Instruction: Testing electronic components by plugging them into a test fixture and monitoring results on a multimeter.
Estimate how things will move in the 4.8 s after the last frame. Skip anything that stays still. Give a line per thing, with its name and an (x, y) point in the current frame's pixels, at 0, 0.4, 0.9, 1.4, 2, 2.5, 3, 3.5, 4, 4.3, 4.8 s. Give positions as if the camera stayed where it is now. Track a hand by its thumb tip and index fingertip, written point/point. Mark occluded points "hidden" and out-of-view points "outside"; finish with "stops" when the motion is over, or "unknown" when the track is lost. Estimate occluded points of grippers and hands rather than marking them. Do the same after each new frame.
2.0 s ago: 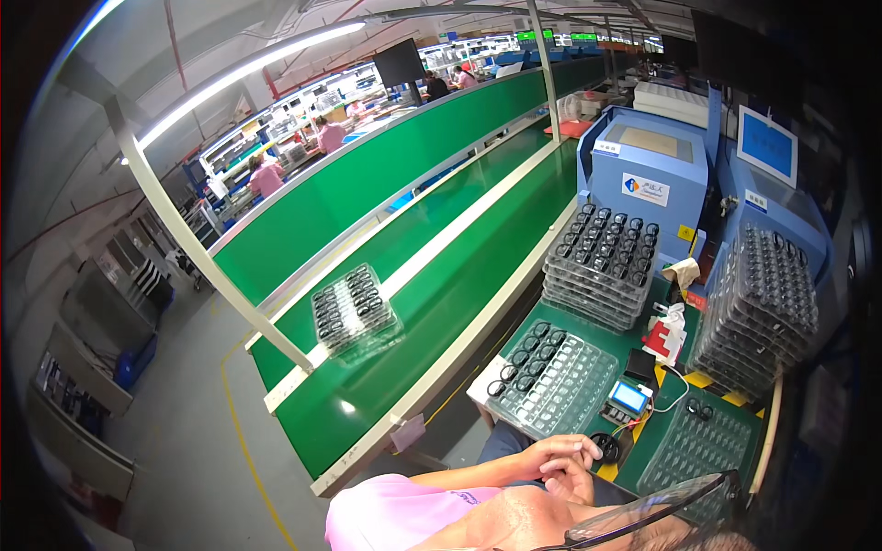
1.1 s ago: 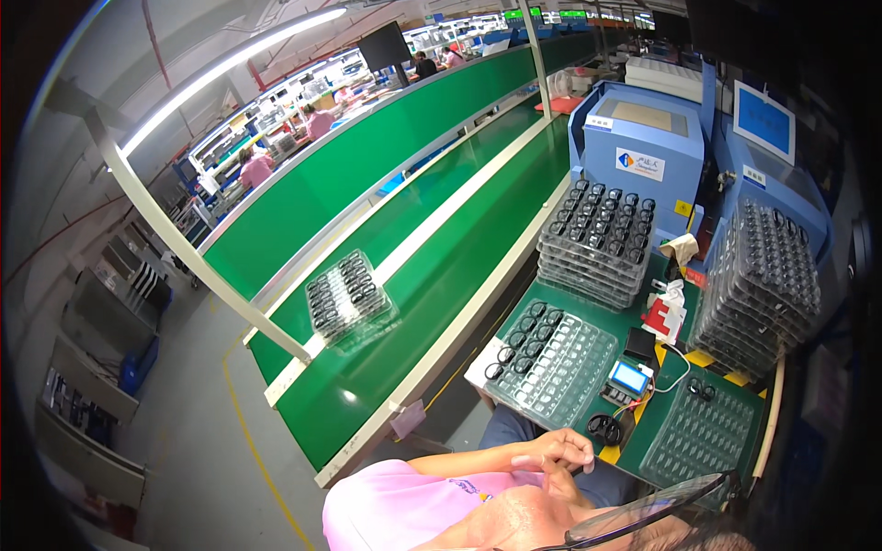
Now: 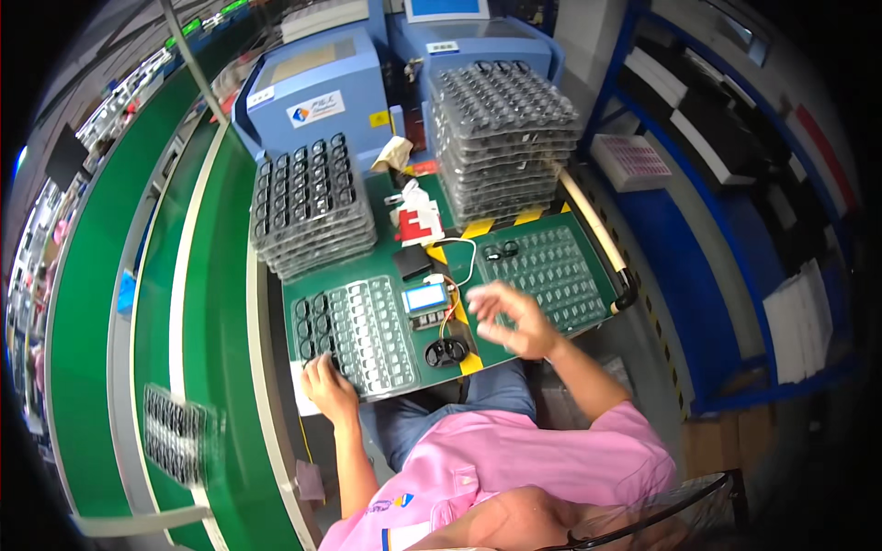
black ear-hook earbud: (332, 362) (333, 360) (327, 368) (324, 367) (325, 366) (348, 364) (416, 345) (435, 343) (436, 350) stops
black ear-hook earbud: (520, 66) (520, 66) (474, 66) (463, 50) hidden hidden (456, 331) (457, 340) stops
left hand: (331, 368)/(326, 355) (330, 364)/(325, 352) (336, 374)/(331, 359) (345, 367)/(342, 352) (339, 360)/(333, 346) (351, 357)/(349, 344) (408, 349)/(413, 340) (424, 354)/(426, 335) (447, 364)/(439, 342) stops
right hand: (481, 330)/(470, 297) (521, 79)/(522, 61) (485, 74)/(479, 61) (473, 51)/(470, 45) (399, 215)/(380, 209) (488, 291)/(475, 287) (468, 331)/(460, 322) (464, 344)/(458, 332) (450, 345)/(449, 337) (450, 345)/(449, 336) (445, 351)/(450, 340)

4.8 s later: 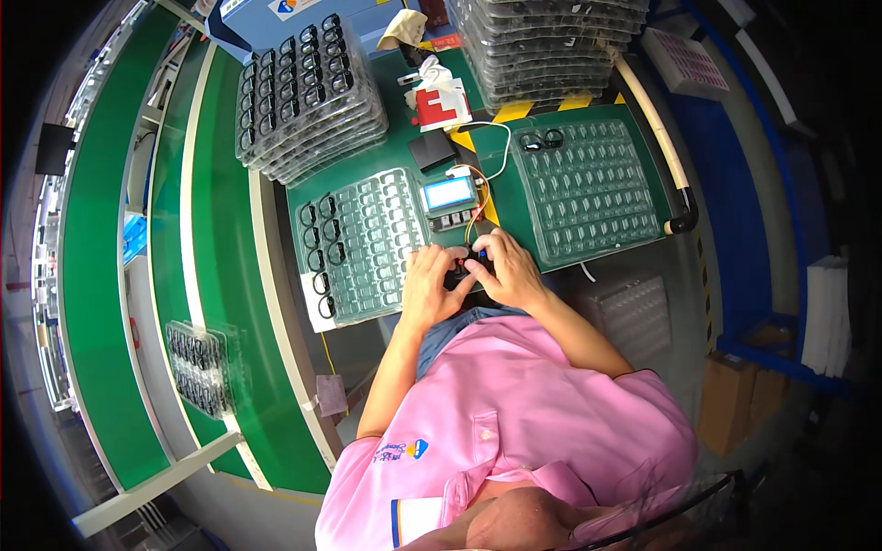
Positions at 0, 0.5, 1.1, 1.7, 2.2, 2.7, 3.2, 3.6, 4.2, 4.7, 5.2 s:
black ear-hook earbud: (455, 267) (438, 241) (523, 162) (540, 165) stops
black ear-hook earbud: (478, 258) (563, 166) (568, 168) (567, 167) (563, 160) stops
black ear-hook earbud: (335, 253) (335, 253) (335, 253) (335, 253) (335, 253) (340, 249) (408, 239) (399, 240) (401, 247) (404, 242) (423, 255)
black ear-hook earbud: hidden hidden hidden hidden hidden hidden hidden outside outside outside (514, 173)
left hand: (470, 275)/(464, 252) (436, 251)/(431, 230) (520, 174)/(522, 154) (506, 188)/(508, 172) (318, 261)/(315, 246) (341, 249)/(338, 236) (402, 236)/(399, 225) (394, 239)/(391, 230) (395, 246)/(392, 238) (396, 242)/(394, 235) (411, 258)/(415, 246)
right hand: (473, 260)/(479, 247) (548, 172)/(554, 159) (555, 170)/(554, 163) (559, 169)/(558, 162) (570, 160)/(567, 153) (572, 160)/(571, 156) (578, 153)/(577, 151) (604, 19)/(603, 22) outside outside (522, 162)/(519, 152)

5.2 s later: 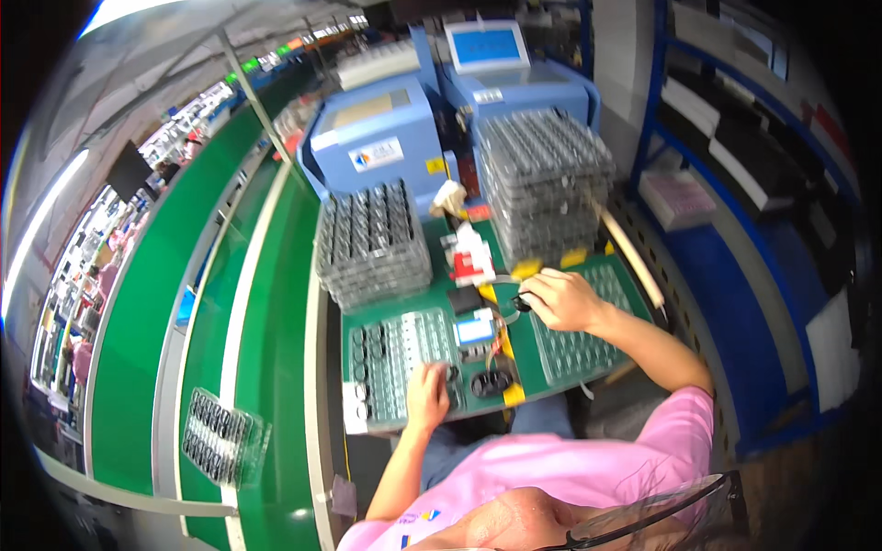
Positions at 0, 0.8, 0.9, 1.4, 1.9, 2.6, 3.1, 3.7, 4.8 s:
black ear-hook earbud: (451, 373) (478, 375) (480, 374) (481, 380) (480, 381) (474, 368) (541, 322) (551, 322) (551, 322)
black ear-hook earbud: (522, 302) (502, 372) (499, 371) (494, 374) (493, 374) (562, 312) (571, 322) stops
black ear-hook earbud: (378, 350) (378, 350) (378, 350) (378, 350) (378, 350) (378, 350) (378, 350) (378, 350) (426, 346)
left hand: (440, 377)/(444, 367) (468, 378)/(469, 366) (471, 378)/(470, 365) (489, 394)/(482, 372) (490, 394)/(484, 371) (468, 378)/(468, 361) (535, 333)/(540, 317) (483, 336)/(486, 324) (424, 345)/(425, 334)
right hand: (529, 297)/(527, 290) (505, 372)/(502, 362) (503, 372)/(500, 362) (492, 377)/(493, 370) (492, 377)/(496, 371) (557, 319)/(557, 310) (567, 326)/(564, 321) (573, 321)/(569, 316) (585, 311)/(581, 306)

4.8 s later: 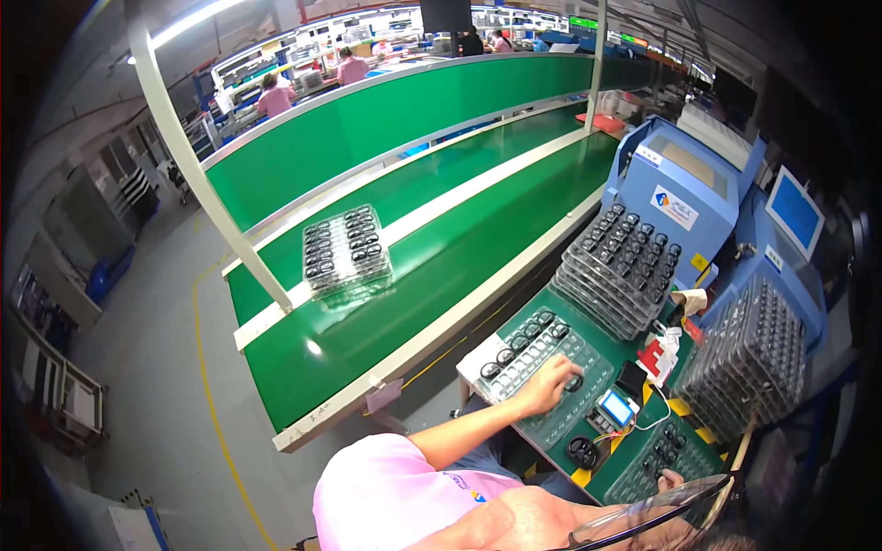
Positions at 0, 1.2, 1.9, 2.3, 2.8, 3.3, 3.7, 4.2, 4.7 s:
black ear-hook earbud: (573, 382) (559, 393) (563, 390) (560, 400) (576, 432) (578, 442) (573, 447) stops
black ear-hook earbud: hidden (800, 332) (808, 321) (771, 362) (589, 455) (587, 457) (580, 453) (580, 453) (586, 458)
left hand: (570, 378)/(580, 372) (552, 386)/(559, 381) (555, 384)/(562, 380) (553, 390)/(563, 388) (570, 423)/(581, 422) (569, 436)/(584, 431) (564, 461)/(583, 442) (563, 461)/(585, 442) (563, 460)/(576, 446)
right hand: (661, 479)/(663, 473) (812, 341)/(815, 333) (807, 327)/(809, 317) (776, 363)/(780, 352) (593, 459)/(595, 449) (592, 464)/(597, 451) (580, 451)/(586, 447) stops

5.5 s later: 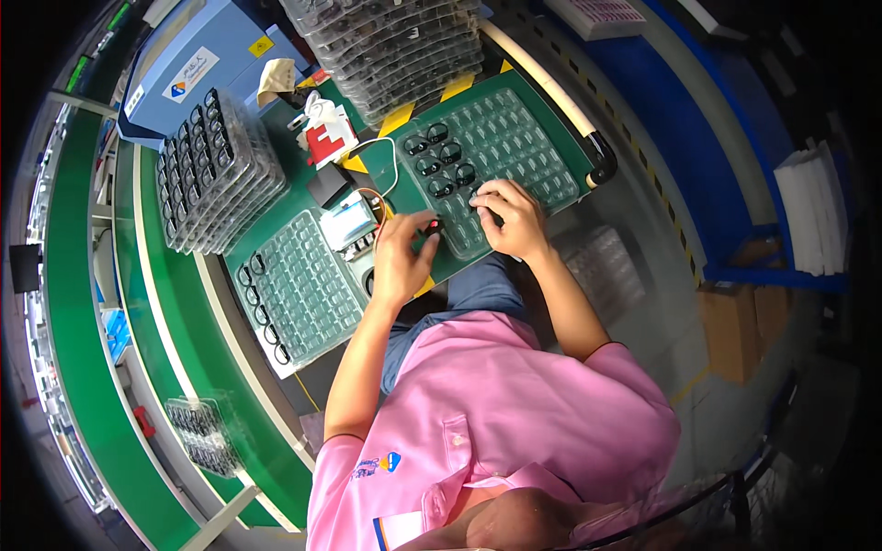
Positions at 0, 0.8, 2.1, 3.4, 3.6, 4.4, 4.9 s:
black ear-hook earbud: (431, 227) (456, 211) stops
empty clear plastic tray: outside outside outside (367, 151) (536, 121) (602, 279) (605, 277)
left hand: (431, 239)/(430, 214) (369, 278)/(363, 273) (359, 285)/(355, 284) (351, 289)/(338, 257) (376, 298)/(348, 262) (369, 340)/(357, 318) (361, 315)/(351, 294)
right hand: (484, 209)/(478, 204) (492, 184)/(485, 175) (328, 58)/(325, 43) (450, 213)/(471, 175) (647, 201)/(644, 175) (631, 291)/(637, 292) (656, 281)/(672, 284)

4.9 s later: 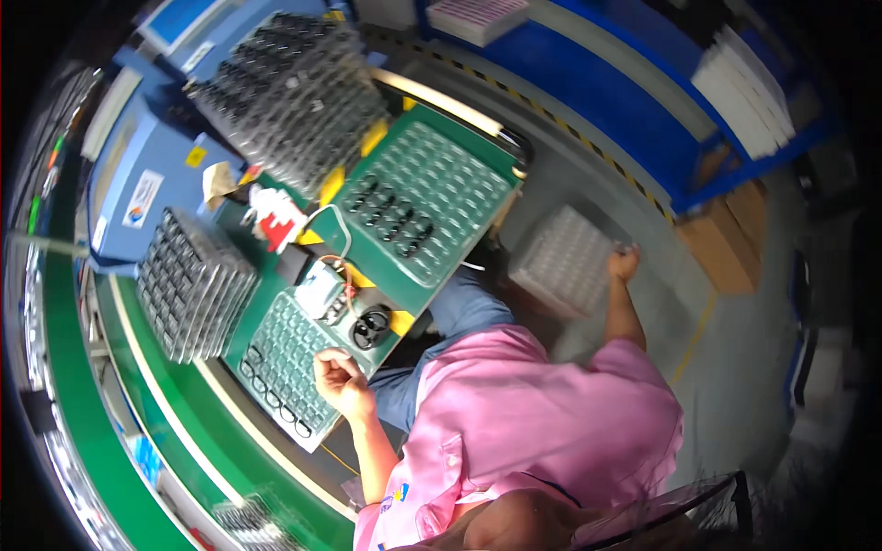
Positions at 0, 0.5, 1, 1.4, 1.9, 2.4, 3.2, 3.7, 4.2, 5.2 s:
clear tray of black earbuds: (262, 66) (262, 66) (262, 66) (256, 69) (269, 57) (261, 29) (300, 182) (265, 263) (203, 266) (252, 46)
left hand: (357, 373)/(341, 356) (338, 391)/(317, 382) (277, 312)/(258, 295) (239, 146)/(217, 147) (233, 133)/(224, 131) (214, 127)/(202, 119) (182, 277)/(206, 242) (223, 301)/(233, 273) (204, 296)/(220, 261) (310, 336)/(288, 336)
right hand: (615, 244)/(630, 240) (555, 71)/(581, 53) (346, 20)/(349, 26) (334, 24)/(336, 31) (333, 20)/(329, 35) (351, 3)/(336, 2) (388, 44)/(353, 60) (339, 70)/(313, 81) (350, 146)/(323, 120) (355, 0)/outside

